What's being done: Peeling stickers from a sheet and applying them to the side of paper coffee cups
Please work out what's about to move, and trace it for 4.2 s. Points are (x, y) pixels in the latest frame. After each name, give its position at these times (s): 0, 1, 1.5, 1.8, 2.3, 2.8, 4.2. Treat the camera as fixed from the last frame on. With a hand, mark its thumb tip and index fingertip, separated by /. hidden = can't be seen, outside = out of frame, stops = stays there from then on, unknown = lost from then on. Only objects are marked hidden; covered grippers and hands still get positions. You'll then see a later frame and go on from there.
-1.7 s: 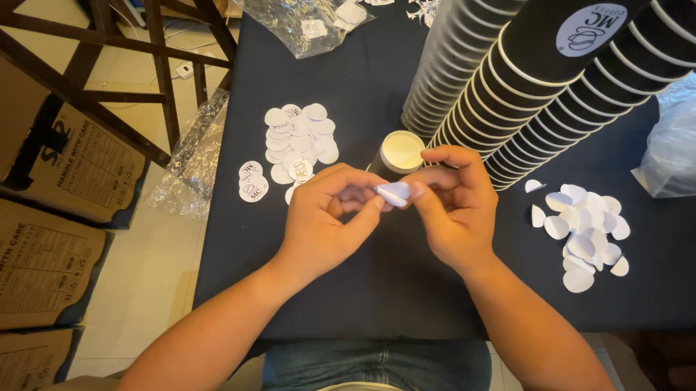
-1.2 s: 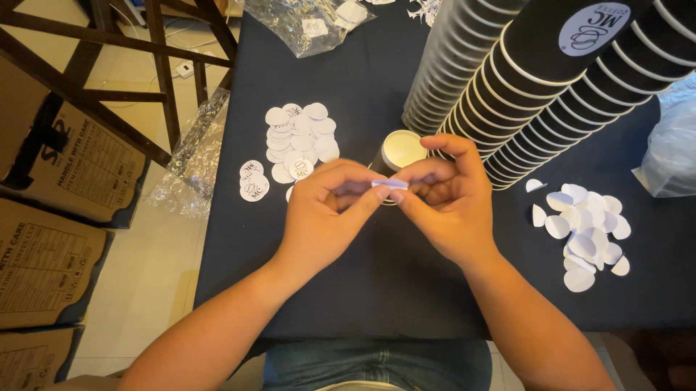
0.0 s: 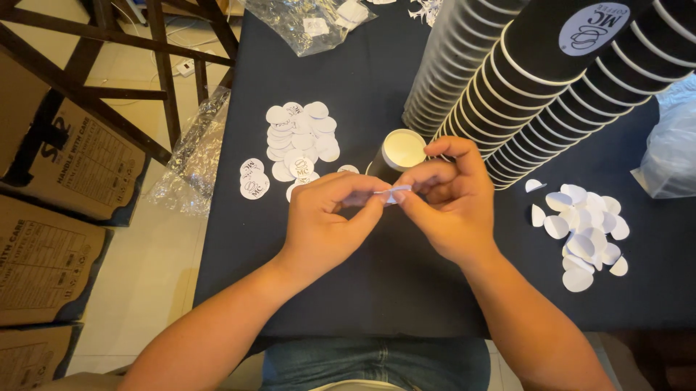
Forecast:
round white logo sticker: (394, 194) (411, 170) (410, 168) (391, 183) (399, 178) (374, 187) (374, 182)
black paper cup: (397, 160) (393, 176) (387, 169) (362, 175) (353, 175) (360, 176) (365, 173)
black paper cup: hidden (386, 205) (346, 150) (351, 132) (345, 132) (360, 131) (366, 129)
left hand: (385, 194)/(388, 188) (395, 213)/(386, 148) (361, 158)/(337, 118) (324, 134)/(339, 119) (371, 174)/(357, 126) (359, 144)/(362, 142) (331, 144)/(362, 139)
right hand: (395, 194)/(429, 150) (421, 164)/(421, 166) (423, 164)/(420, 171) (399, 177)/(400, 180) (409, 171)/(410, 174) (376, 187)/(382, 181) (379, 184)/(390, 175)

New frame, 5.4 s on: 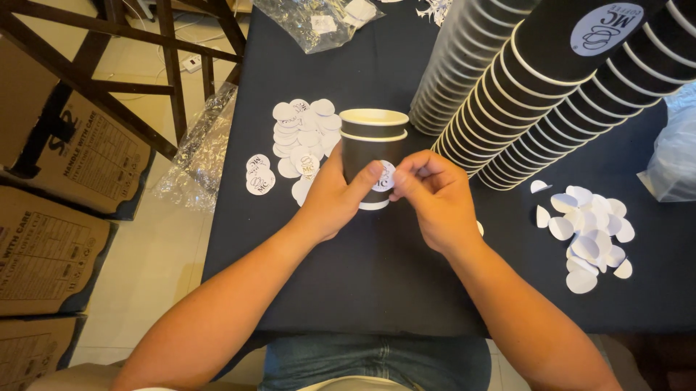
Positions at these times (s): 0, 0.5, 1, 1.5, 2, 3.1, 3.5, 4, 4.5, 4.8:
round white logo sticker: (381, 176) (385, 182) (382, 182) (384, 182) (378, 176) (411, 176) (497, 181) (544, 110) (611, 10) (611, 10)
black paper cup: (372, 168) (376, 171) (373, 167) (373, 167) (371, 172) (411, 156) (509, 147) (545, 92) (593, 20) (593, 20)
black paper cup: (374, 125) (379, 127) (376, 125) (376, 127) (372, 122) (356, 152) (397, 177) (391, 157) (342, 122) (318, 145)
round white logo sticker: hidden hidden hidden hidden hidden hidden hidden hidden (346, 176) (363, 176)
white half-round sticker backing: hidden hidden (394, 189) (396, 176) hidden hidden (470, 231) stops
left hand: (381, 156)/(374, 140) (384, 166)/(372, 132) (383, 166)/(367, 125) (387, 172)/(366, 132) (357, 153)/(365, 122) (367, 185)/(345, 120) (392, 213)/(390, 150) (376, 194)/(370, 142) (320, 149)/(297, 85) (322, 149)/(286, 83)
right hand: (392, 172)/(397, 172) (399, 175)/(402, 174) (390, 185)/(392, 186) (390, 181)/(398, 184) (430, 201)/(433, 196) (411, 180)/(429, 127) (525, 171)/(590, 131) unknown

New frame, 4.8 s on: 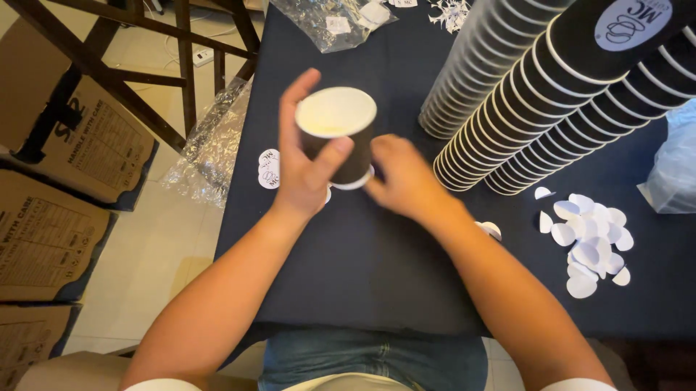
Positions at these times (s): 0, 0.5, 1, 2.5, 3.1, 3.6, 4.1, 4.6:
black paper cup: (339, 139) (380, 174) (400, 181) (404, 176) stops
round white logo sticker: (381, 171) (413, 172) (449, 173) (419, 171) (417, 168) (415, 169) stops
left hand: (343, 142)/(310, 77) (408, 195)/(376, 131) (417, 226)/(402, 143) (409, 182)/(406, 157) (408, 179)/(407, 159) (408, 177)/(406, 160) (408, 181)/(400, 162) (408, 182)/(400, 163)
right hand: (366, 172)/(363, 150) (392, 185)/(394, 174) (450, 166)/(449, 161) (414, 179)/(422, 171) (414, 178)/(419, 170) (413, 180)/(417, 171) (412, 184)/(412, 176) (409, 186)/(410, 178)

